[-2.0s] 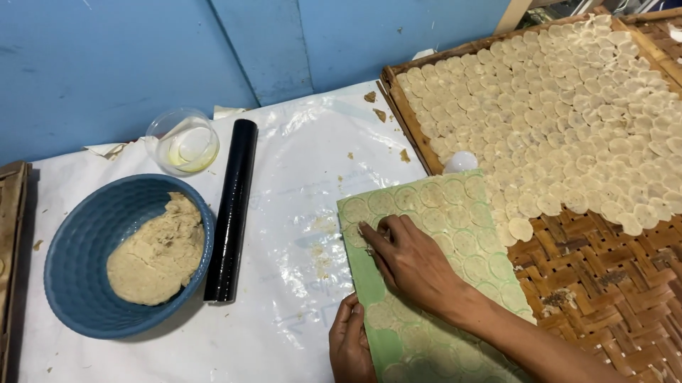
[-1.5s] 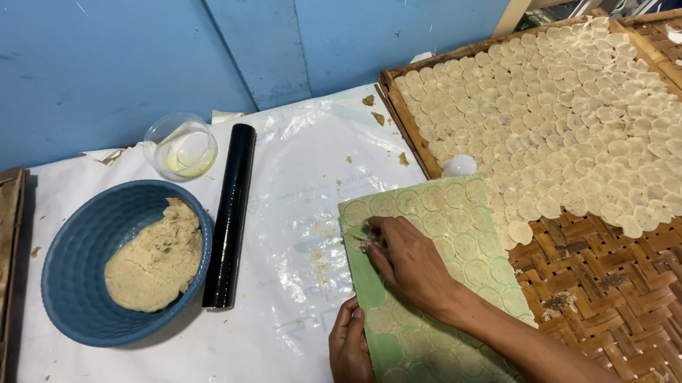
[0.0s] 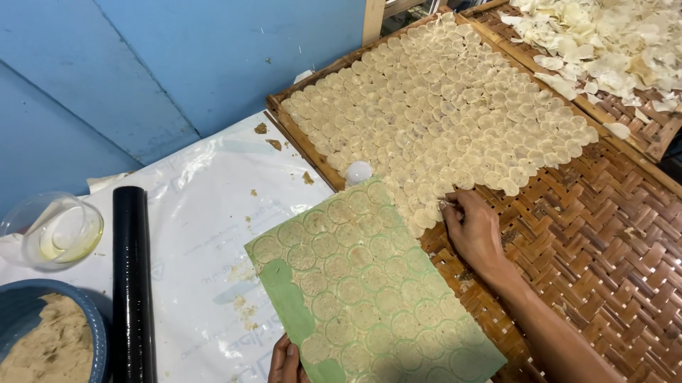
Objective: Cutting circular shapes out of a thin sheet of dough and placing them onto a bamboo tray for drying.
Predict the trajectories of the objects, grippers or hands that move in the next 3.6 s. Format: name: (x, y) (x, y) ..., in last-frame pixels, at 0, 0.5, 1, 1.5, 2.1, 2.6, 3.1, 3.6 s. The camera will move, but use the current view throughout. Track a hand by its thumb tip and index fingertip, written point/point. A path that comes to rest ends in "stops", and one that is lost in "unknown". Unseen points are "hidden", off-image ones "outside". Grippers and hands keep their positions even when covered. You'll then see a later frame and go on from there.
green board with cut dough sheet: (368, 293) (376, 299) (369, 301) (382, 297) (374, 278) (371, 271) (371, 277) (374, 278)
small thin pick: (447, 203) hidden hidden hidden (279, 255) (274, 239) (277, 246) (277, 250)
left hand: (292, 349)/(299, 331) (301, 341)/(305, 321) (303, 342)/(311, 320) (312, 341)/(319, 315) stops
right hand: (447, 209)/(448, 199) (445, 211)/(447, 206) (405, 240)/(406, 219) (278, 258)/(276, 233) (280, 258)/(278, 245) (281, 243)/(271, 233) (285, 246)/(277, 236) (283, 252)/(279, 241)

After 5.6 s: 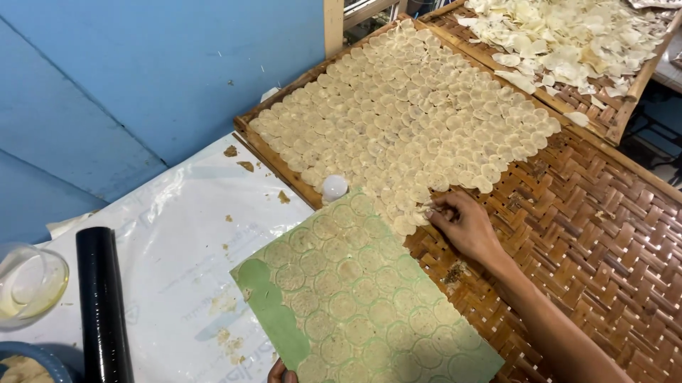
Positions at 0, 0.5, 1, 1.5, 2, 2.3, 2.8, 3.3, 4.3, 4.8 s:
green board with cut dough sheet: hidden hidden hidden (350, 311) (351, 315) (354, 311) (357, 307) (362, 304) (367, 279) (374, 273)
small thin pick: (428, 207) (430, 202) (431, 200) (392, 252) (338, 323) (294, 380) (386, 261) (443, 187) (462, 185) (412, 234)
round dough disc: hidden hidden hidden (302, 366) (300, 369) (305, 372) (408, 258) (436, 194) (448, 182) hidden
right hand: (430, 217)/(434, 207) (429, 208)/(432, 195) (432, 207)/(431, 199) (353, 292)/(344, 278) (302, 374)/(283, 360) (302, 378)/(296, 370) (411, 260)/(405, 253) (442, 194)/(444, 185) (464, 196)/(463, 188) (408, 276)/(401, 267)

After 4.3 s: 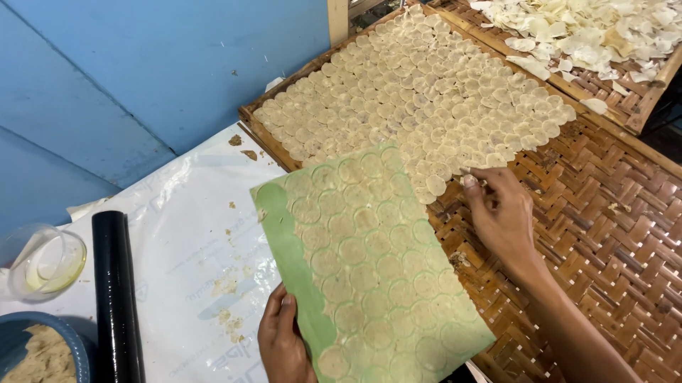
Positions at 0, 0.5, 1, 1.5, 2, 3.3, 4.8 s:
green board with cut dough sheet: (368, 266) (374, 260) (383, 259) (388, 263) (384, 258) (388, 261) (389, 263)
small thin pick: (467, 173) (413, 222) (354, 276) (354, 263) (359, 268) (460, 220) (466, 230)
round dough disc: (337, 287) (337, 287) (337, 287) (338, 264) (352, 262) (452, 230) (461, 233)
left hand: (291, 301)/(299, 282) (298, 273)/(313, 251) (305, 276)/(317, 255) (308, 276)/(320, 255) (310, 274)/(318, 257) (315, 274)/(322, 258) (317, 274)/(324, 257)
right hand: (468, 185)/(468, 177) (407, 264)/(401, 254) (359, 280)/(352, 258) (358, 272)/(356, 259) (362, 274)/(359, 267) (469, 238)/(468, 216) (473, 243)/(475, 232)

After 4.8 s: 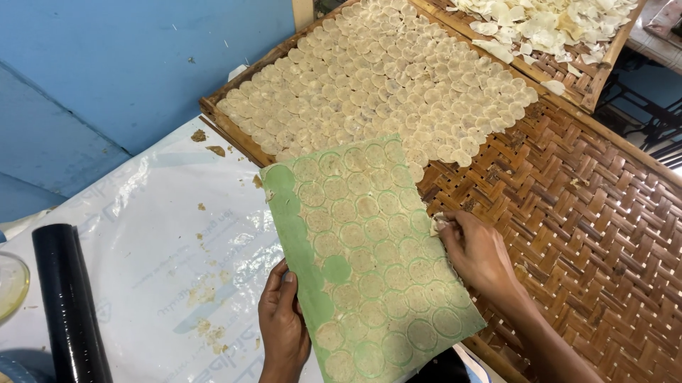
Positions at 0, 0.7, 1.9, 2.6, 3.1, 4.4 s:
small thin pick: (439, 219) (445, 223) (445, 233) (443, 223) (436, 193) (365, 234)
round dough disc: (437, 226) (438, 231) (440, 234) (438, 232) (435, 201) (426, 170)
right hand: (446, 232)/(447, 220) (451, 236)/(454, 229) (448, 247)/(451, 233) (450, 234)/(451, 227) (447, 202)/(447, 195) (373, 236)/(363, 220)

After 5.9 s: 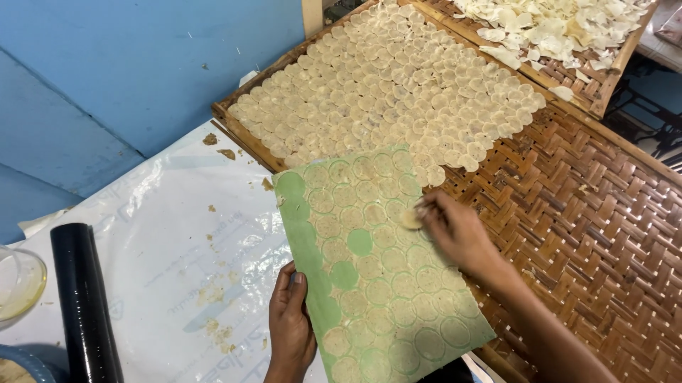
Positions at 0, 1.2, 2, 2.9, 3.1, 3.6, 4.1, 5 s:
green board with cut dough sheet: (378, 266) (376, 266) (372, 268) (333, 264) (322, 260) (332, 263) (350, 263) (360, 271)
small thin pick: (419, 205) hidden (343, 245) (395, 237) (421, 234) (431, 190) (432, 183) (355, 265)
round dough disc: (410, 218) (430, 180) (430, 180) hidden hidden hidden hidden hidden
round dough disc: (335, 250) (335, 250) (334, 251) (380, 250) (412, 244) (424, 199) (425, 191) (425, 191)
round dough disc: (369, 266) (369, 266) (369, 266) (369, 266) (369, 266) (369, 266) (369, 266) (355, 270)
left hand: (300, 277)/(310, 260) (301, 275)/(311, 260) (301, 277)/(310, 261) (255, 278)/(264, 263) (241, 276)/(251, 262) (252, 275)/(261, 260) (270, 275)/(278, 260) (283, 275)/(294, 259)
right hand: (422, 213)/(419, 207) (399, 216)/(395, 198) (344, 257)/(342, 237) (402, 257)/(395, 244) (425, 241)/(418, 235) (433, 196)/(432, 192) (437, 188)/(436, 182) (360, 274)/(357, 263)

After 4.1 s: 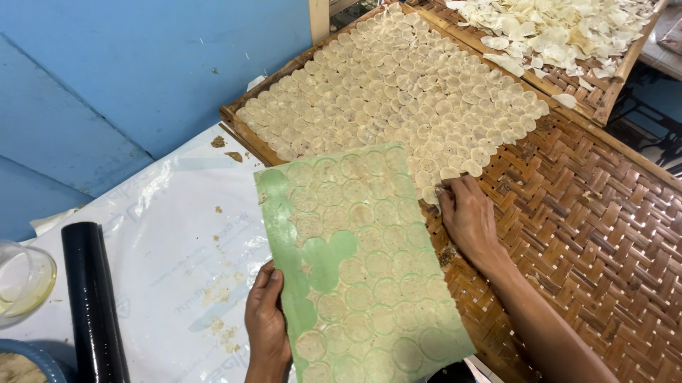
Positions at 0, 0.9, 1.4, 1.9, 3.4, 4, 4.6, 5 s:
green board with cut dough sheet: (357, 266) (366, 274) (371, 268) (377, 273) (379, 273) (379, 271) (378, 263) (380, 255)
small thin pick: (439, 188) (362, 268) (409, 244) (459, 188) (358, 229) (377, 205) (471, 193) (496, 175)
round dough disc: (353, 270) (353, 274) (401, 253) (452, 198) (448, 194) (448, 194) hidden hidden
round dough disc: (336, 218) (336, 218) (336, 218) (336, 218) (327, 226) (356, 214) (489, 201) (554, 174)
left hand: (278, 276)/(285, 262) (291, 277)/(301, 261) (294, 276)/(303, 261) (299, 278)/(307, 264) (299, 277)/(310, 261) (300, 277)/(311, 261) (301, 279)/(308, 262) (305, 275)/(311, 259)
right hand: (444, 193)/(443, 187) (366, 276)/(364, 266) (411, 252)/(408, 243) (458, 197)/(461, 189) (361, 237)/(358, 224) (381, 213)/(377, 206) (473, 200)/(473, 197) (498, 180)/(498, 176)

